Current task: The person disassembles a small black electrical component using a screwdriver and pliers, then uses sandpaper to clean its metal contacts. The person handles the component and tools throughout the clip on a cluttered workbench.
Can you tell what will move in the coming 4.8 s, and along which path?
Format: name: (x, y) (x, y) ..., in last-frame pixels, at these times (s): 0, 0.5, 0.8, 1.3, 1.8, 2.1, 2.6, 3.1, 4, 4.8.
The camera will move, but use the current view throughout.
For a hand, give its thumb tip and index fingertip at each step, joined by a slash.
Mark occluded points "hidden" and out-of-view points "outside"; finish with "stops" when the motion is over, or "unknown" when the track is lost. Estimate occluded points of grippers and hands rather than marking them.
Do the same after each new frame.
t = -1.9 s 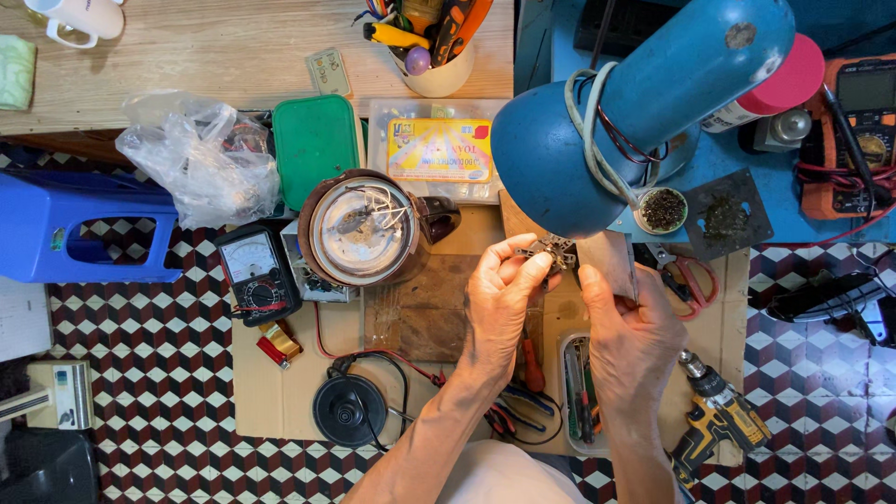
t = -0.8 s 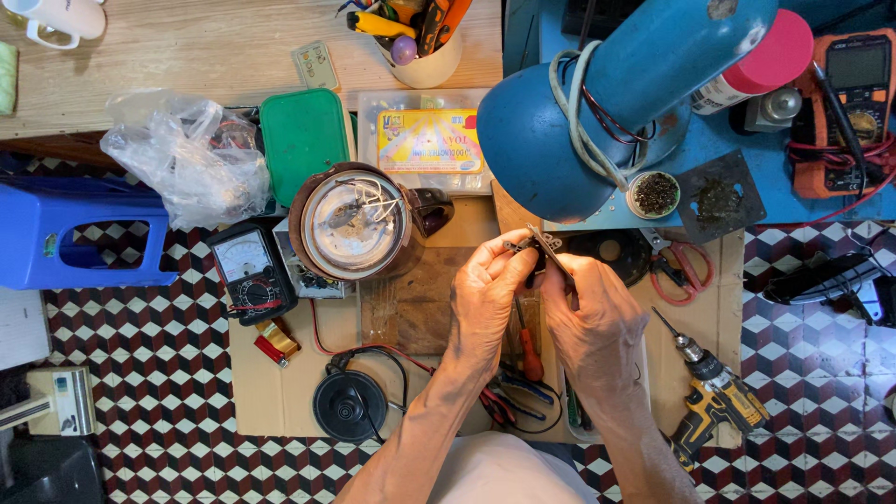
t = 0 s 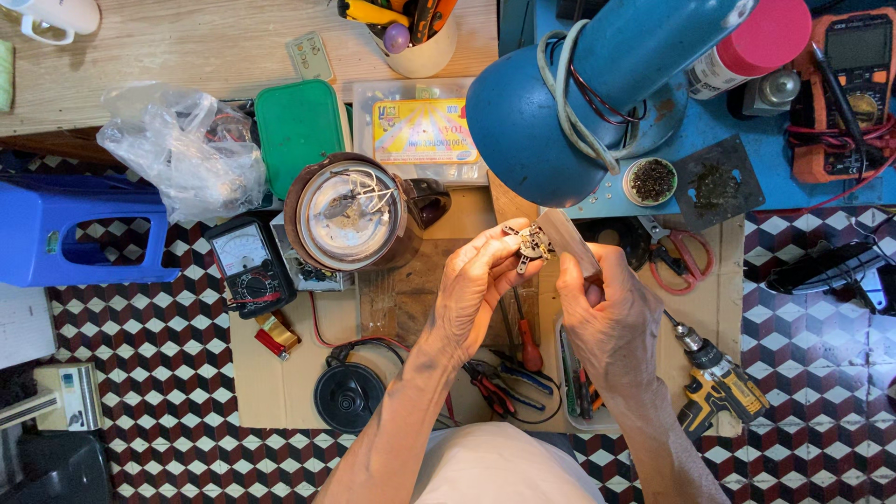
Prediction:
small black electrical component: (532, 245) (535, 233) (502, 238) (467, 264) (468, 275) (469, 275) (472, 288) (468, 300) (462, 298) (471, 304)
folded piece of sandpaper: (567, 242) (588, 231) (555, 275) hidden hidden hidden (449, 312) stops
left hand: (507, 239)/(524, 224) (527, 247)/(520, 217) (508, 263)/(489, 219) (473, 290)/(450, 243) (476, 300)/(459, 261) (475, 300)/(463, 259) (487, 314)/(456, 270) (482, 319)/(463, 280) (476, 324)/(460, 275) (482, 331)/(465, 275)
right hand: (566, 262)/(577, 261) (583, 251)/(588, 251) (551, 296)/(550, 297) (493, 286)/(489, 277) (489, 272)/(488, 264) (489, 278)/(489, 270) (491, 285)/(488, 278) (485, 289)/(484, 295) (484, 298)/(483, 292) (498, 301)/(493, 294)

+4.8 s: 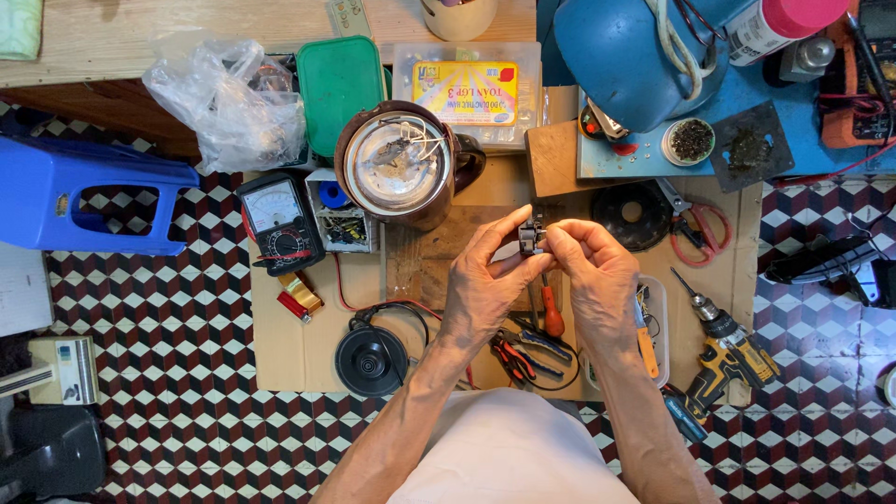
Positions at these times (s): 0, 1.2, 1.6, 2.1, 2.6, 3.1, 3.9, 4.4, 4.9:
small black electrical component: (531, 237) (533, 239) (525, 237) (525, 236) (528, 236) (530, 239) (522, 235) (474, 247) (425, 279)
left hand: (544, 259)/(528, 207) (548, 266)/(533, 210) (541, 257)/(525, 209) (539, 259)/(524, 208) (544, 258)/(527, 208) (542, 264)/(530, 209) (533, 256)/(521, 210) (459, 255)/(469, 228) (418, 276)/(423, 259)
right hand: (558, 234)/(550, 229) (555, 233)/(548, 239) (554, 244)/(547, 230) (549, 248)/(545, 232) (560, 242)/(553, 228) (549, 238)/(545, 235) (567, 227)/(560, 229) (636, 275)/(618, 281) (505, 360)/(518, 346)

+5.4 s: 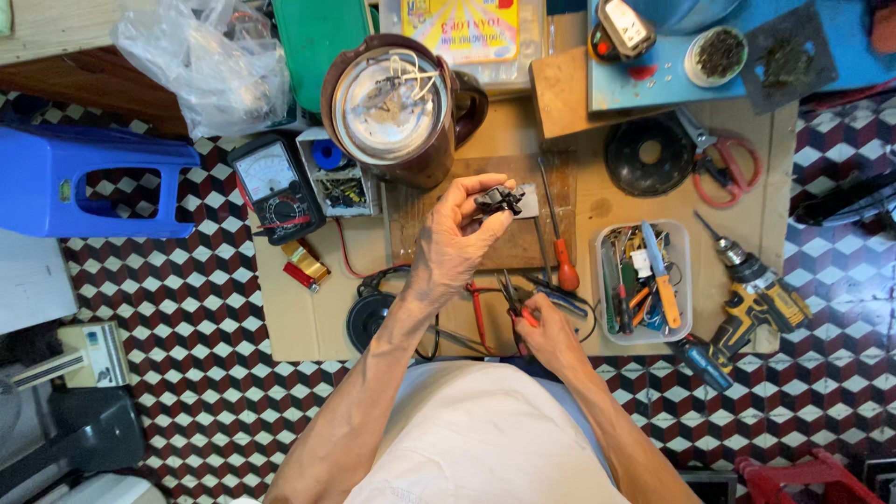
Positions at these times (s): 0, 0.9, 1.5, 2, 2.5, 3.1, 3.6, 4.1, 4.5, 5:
small black electrical component: (497, 202) (572, 97) (569, 96) (567, 99) (562, 102) (526, 103) (529, 201) (545, 214) (548, 169) (536, 137)
red and black needle-nose pliers: (517, 308) (591, 163) (595, 160) (594, 164) (590, 163) (616, 191) (669, 134) (676, 145) (546, 262) (540, 265)
left hand: (507, 216)/(501, 179) (575, 115)/(572, 84) (570, 114)/(568, 86) (571, 115)/(570, 86) (566, 116)/(565, 93) (540, 114)/(524, 89) (547, 207)/(537, 191) (555, 221)/(549, 206) (554, 188)/(544, 153) (539, 152)/(519, 121)
right hand: (520, 322)/(527, 317) (582, 190)/(563, 209) (591, 183)/(568, 206) (586, 189)/(570, 207) (597, 182)/(566, 206) (605, 213)/(597, 243) (654, 143)/(642, 166) (662, 155)/(649, 176) (542, 270)/(545, 281) (563, 214)/(562, 211)

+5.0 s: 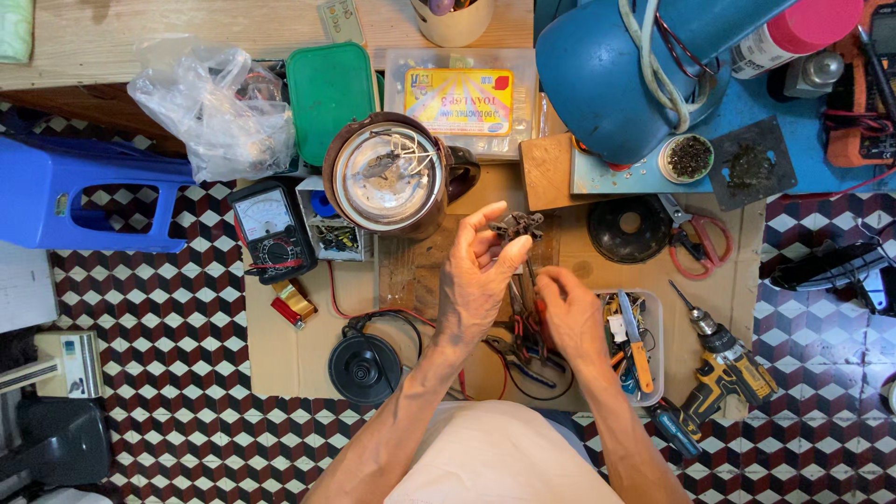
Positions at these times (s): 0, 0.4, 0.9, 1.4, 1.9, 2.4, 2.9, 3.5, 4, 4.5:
small black electrical component: (518, 227) (513, 221) (515, 221) (520, 222) (518, 226) (463, 236) (426, 269) (419, 282) (397, 299) (456, 290)
left hand: (520, 243)/(504, 210) (499, 225)/(502, 204) (493, 220)/(504, 204) (492, 220)/(509, 206) (492, 223)/(510, 208) (448, 235)/(454, 219) (417, 269)/(416, 253) (405, 283)/(406, 264) (385, 303)/(388, 281) (442, 291)/(450, 264)
right hand: (545, 284)/(544, 278) (543, 269)/(544, 270) (531, 274)/(530, 272) (536, 285)/(536, 284) (543, 292)/(544, 291) (551, 298)/(547, 307) (547, 301)/(542, 310) (607, 341)/(607, 342) (525, 325)/(528, 318) (502, 263)/(497, 250)

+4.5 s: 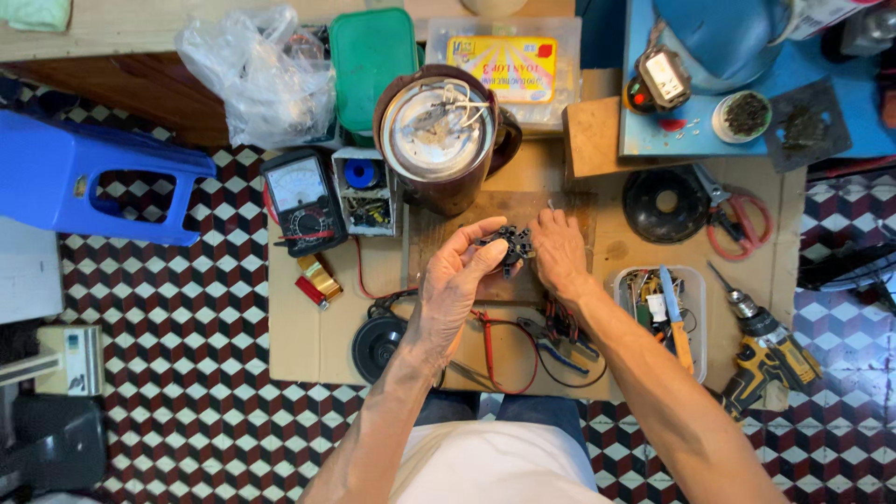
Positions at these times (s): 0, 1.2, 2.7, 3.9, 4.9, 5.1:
small black electrical component: (510, 246) (629, 160) hidden hidden (626, 156) (624, 157)
folded piece of sandpaper: hidden (684, 145) (659, 139) (649, 142) (661, 133) (669, 129)
left hand: (497, 245)/(501, 224) (620, 158)/(615, 151) (616, 144)/(606, 133) (614, 146)/(611, 138) (623, 140)/(617, 143) (622, 139)/(609, 132)
right hand: (537, 242)/(532, 230) (668, 154)/(667, 154) (659, 165)/(666, 145) (654, 171)/(652, 135) (664, 150)/(671, 136) (668, 151)/(677, 135)

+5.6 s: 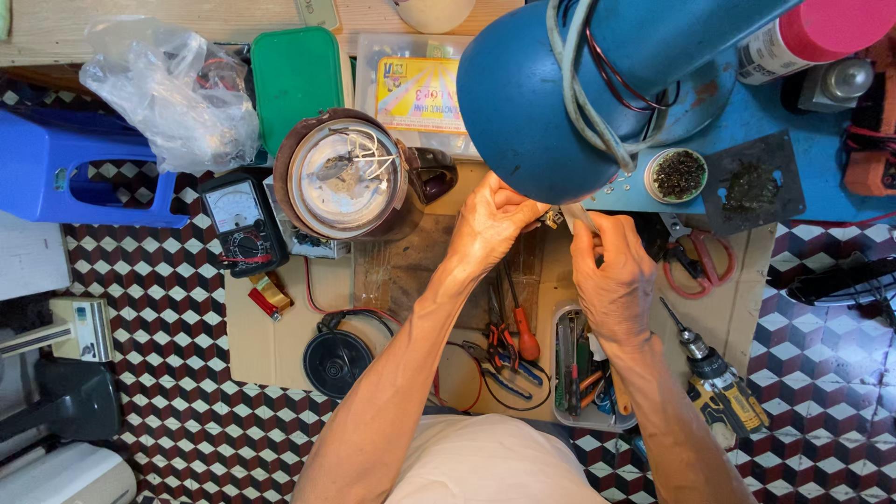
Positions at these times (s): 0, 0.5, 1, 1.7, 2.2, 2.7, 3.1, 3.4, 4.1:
folded piece of sandpaper: (577, 216) (571, 213) (563, 208) (561, 208) (567, 215) (563, 208) (561, 207) (557, 205) (565, 211)
right hand: (578, 225)/(584, 214) (575, 222)/(582, 213) (568, 212)/(573, 205) stops

